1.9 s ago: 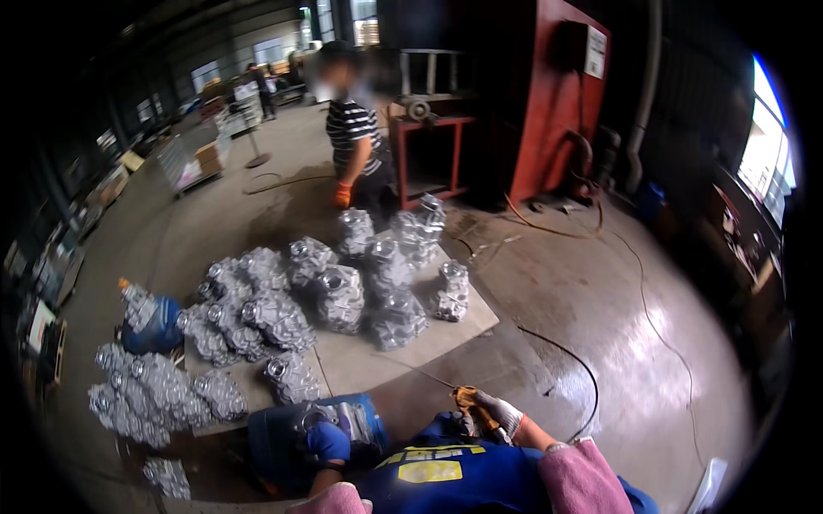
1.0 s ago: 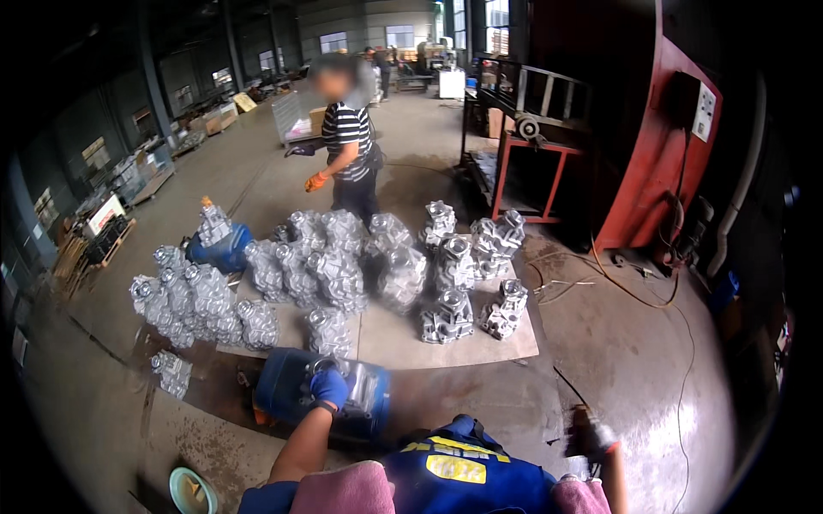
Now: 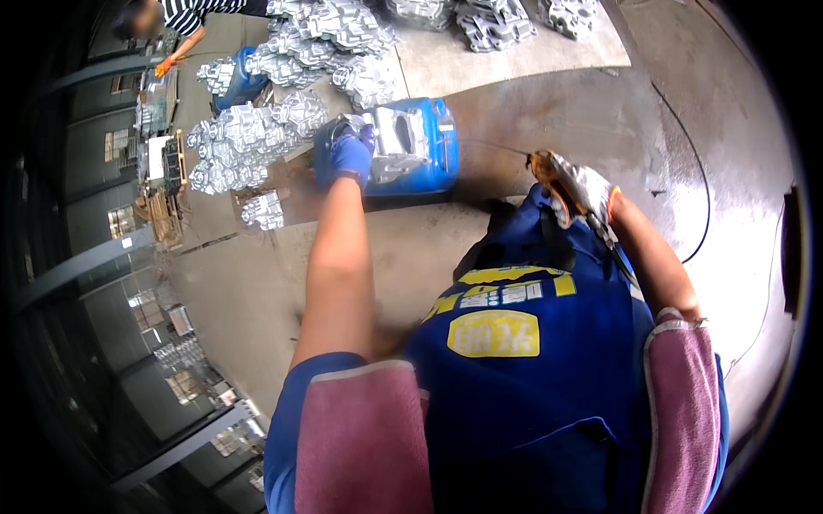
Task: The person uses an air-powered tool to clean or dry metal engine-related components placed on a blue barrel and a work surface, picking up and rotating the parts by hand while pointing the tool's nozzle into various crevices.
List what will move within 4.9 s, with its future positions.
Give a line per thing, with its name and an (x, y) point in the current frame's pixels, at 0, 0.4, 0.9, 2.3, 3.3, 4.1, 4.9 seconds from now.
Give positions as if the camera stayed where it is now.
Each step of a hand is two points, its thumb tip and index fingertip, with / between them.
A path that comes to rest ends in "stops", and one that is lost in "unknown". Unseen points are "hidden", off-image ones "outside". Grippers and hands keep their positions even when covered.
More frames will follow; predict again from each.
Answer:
orange air blow gun with long nozzle: (550, 176) (535, 147) (528, 148) (521, 157) (532, 183) (531, 180) (516, 149)
right hand: (556, 168)/(549, 186) (541, 128)/(528, 149) (533, 131)/(521, 151) (532, 140)/(519, 164) (541, 168)/(532, 196) (539, 166)/(528, 189) (522, 137)/(522, 170)

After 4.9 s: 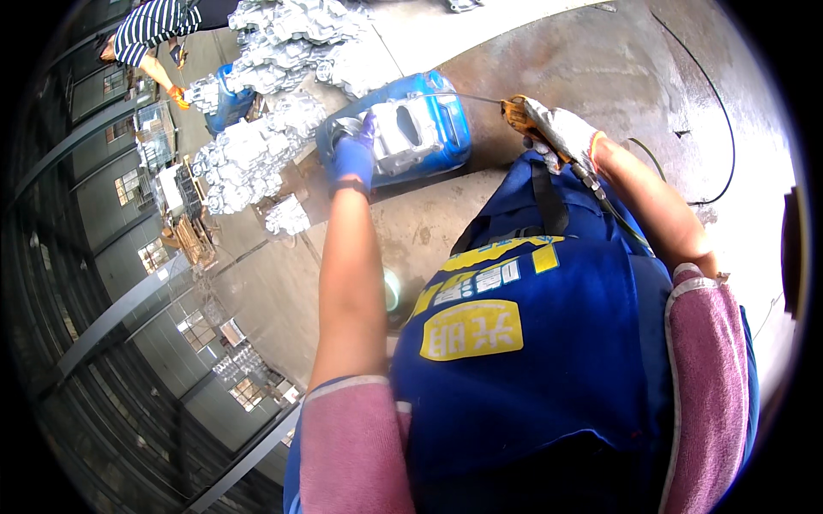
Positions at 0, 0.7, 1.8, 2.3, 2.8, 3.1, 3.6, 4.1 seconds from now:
orange air blow gun with long nozzle: (526, 121) (528, 129) (511, 127) (515, 120) (532, 147) (530, 149) (540, 150) (542, 166)
left hand: (368, 122)/(355, 129) (374, 160)/(362, 139) (374, 157)/(360, 137) (374, 159)/(358, 144) (378, 156)/(361, 146) (377, 156)/(361, 143) stops
right hand: (530, 106)/(537, 143) (537, 112)/(527, 144) (514, 107)/(508, 143) (523, 101)/(516, 136) (539, 126)/(536, 161) (536, 128)/(531, 163) (550, 126)/(540, 161) (549, 151)/(546, 181)

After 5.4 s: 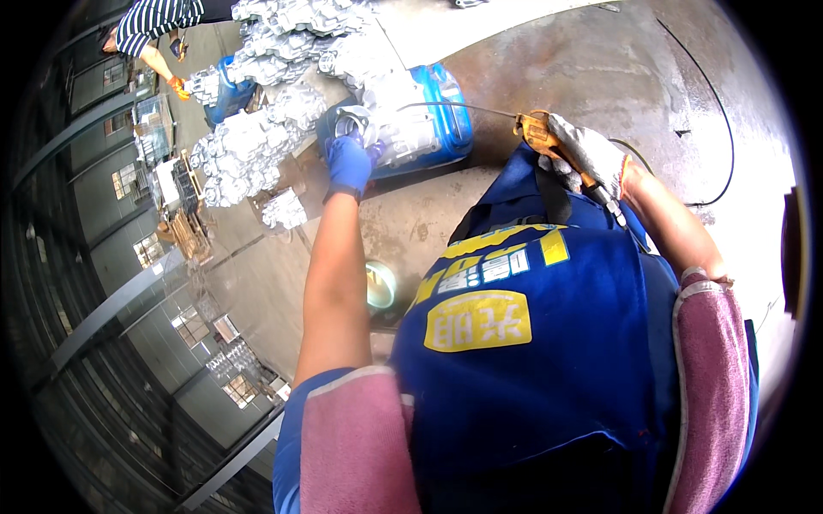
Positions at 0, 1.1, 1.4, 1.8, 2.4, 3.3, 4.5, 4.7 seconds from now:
orange air blow gun with long nozzle: (543, 136) (540, 122) (518, 128) (513, 131) (536, 120) (587, 59) (507, 86) (490, 86)
silver cast metal engine housing: (388, 125) (391, 122) (392, 124) (392, 122) (392, 123) (363, 134) (392, 119) (377, 119)
left hand: (380, 144)/(363, 126) (381, 147)/(368, 133) (380, 147)/(367, 134) (380, 147)/(368, 135) (357, 129)/(356, 123) (415, 111)/(406, 114) (361, 128)/(363, 129) (349, 129)/(357, 134)
right hand: (551, 118)/(539, 148) (545, 105)/(533, 137) (525, 108)/(510, 133) (520, 112)/(509, 140) (542, 118)/(558, 136) (579, 35)/(575, 77) (509, 86)/(493, 64) (494, 80)/(496, 94)

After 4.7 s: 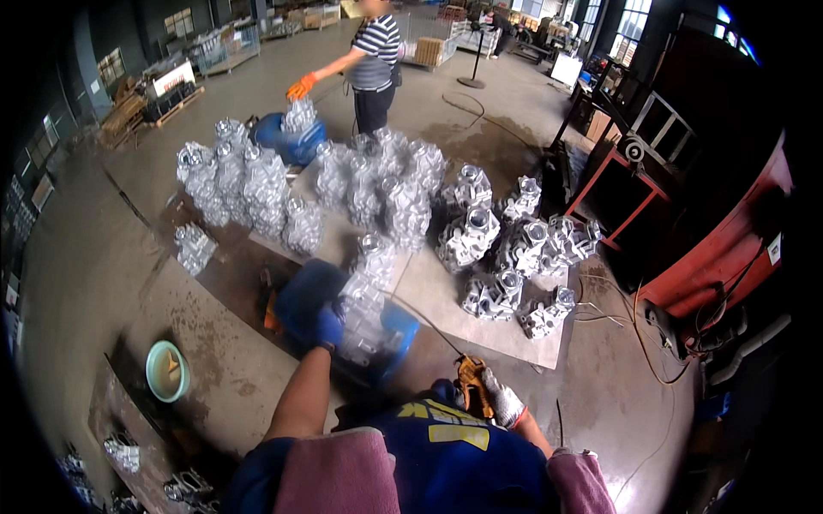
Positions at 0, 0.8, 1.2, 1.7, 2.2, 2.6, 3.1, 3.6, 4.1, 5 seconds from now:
orange air blow gun with long nozzle: (472, 382) (465, 374) (467, 380) (471, 343) (491, 385) (495, 387) (487, 379) (488, 379) (486, 384) (482, 397)
left hand: (343, 305)/(338, 311) (345, 305)/(340, 312) (341, 306)/(334, 311) (346, 299)/(338, 308) (343, 303)/(336, 311) (318, 286)/(317, 300) (315, 288)/(316, 301) (317, 288)/(317, 301) (312, 289)/(309, 299) (313, 288)/(307, 303)
right hand: (483, 382)/(466, 386) (464, 388)/(460, 372) (468, 389)/(460, 375) (472, 349)/(462, 363) (498, 375)/(487, 398) (505, 376)/(485, 388) (495, 366)/(476, 377) (498, 368)/(479, 377) (497, 372)/(477, 381) (493, 389)/(475, 397)

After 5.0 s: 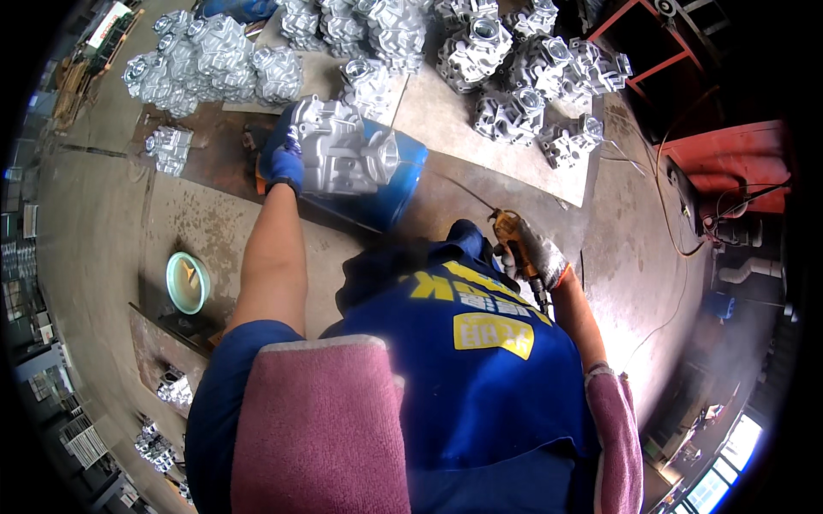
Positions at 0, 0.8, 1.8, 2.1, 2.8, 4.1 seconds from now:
orange air blow gun with long nozzle: (511, 234) (518, 247) (528, 228) (537, 232) (516, 218) (539, 240)
right hand: (523, 225)/(502, 233) (530, 232)/(507, 245) (546, 211)/(519, 231) (549, 218)/(533, 249) (528, 205)/(504, 218) (557, 227)/(529, 228)

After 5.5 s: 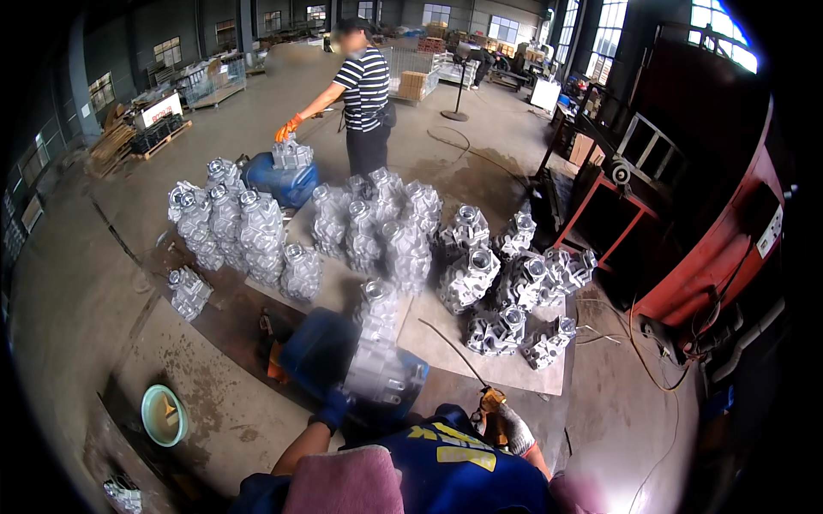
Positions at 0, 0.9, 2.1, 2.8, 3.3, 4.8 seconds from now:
orange air blow gun with long nozzle: (491, 407) (531, 429) (517, 426) (494, 441) stops
silver cast metal engine housing: (378, 370) (392, 349) (382, 344) stops
left hand: (349, 396)/(346, 385) (406, 363)/(401, 362) (387, 361)/(382, 361) (386, 360)/(380, 356) (388, 360)/(382, 357) (387, 353)/(382, 351)
right hand: (499, 408)/(484, 402) (544, 423)/(525, 425) (531, 415)/(509, 418) (505, 428)/(489, 445) (501, 432)/(486, 445) (499, 447)/(486, 439)

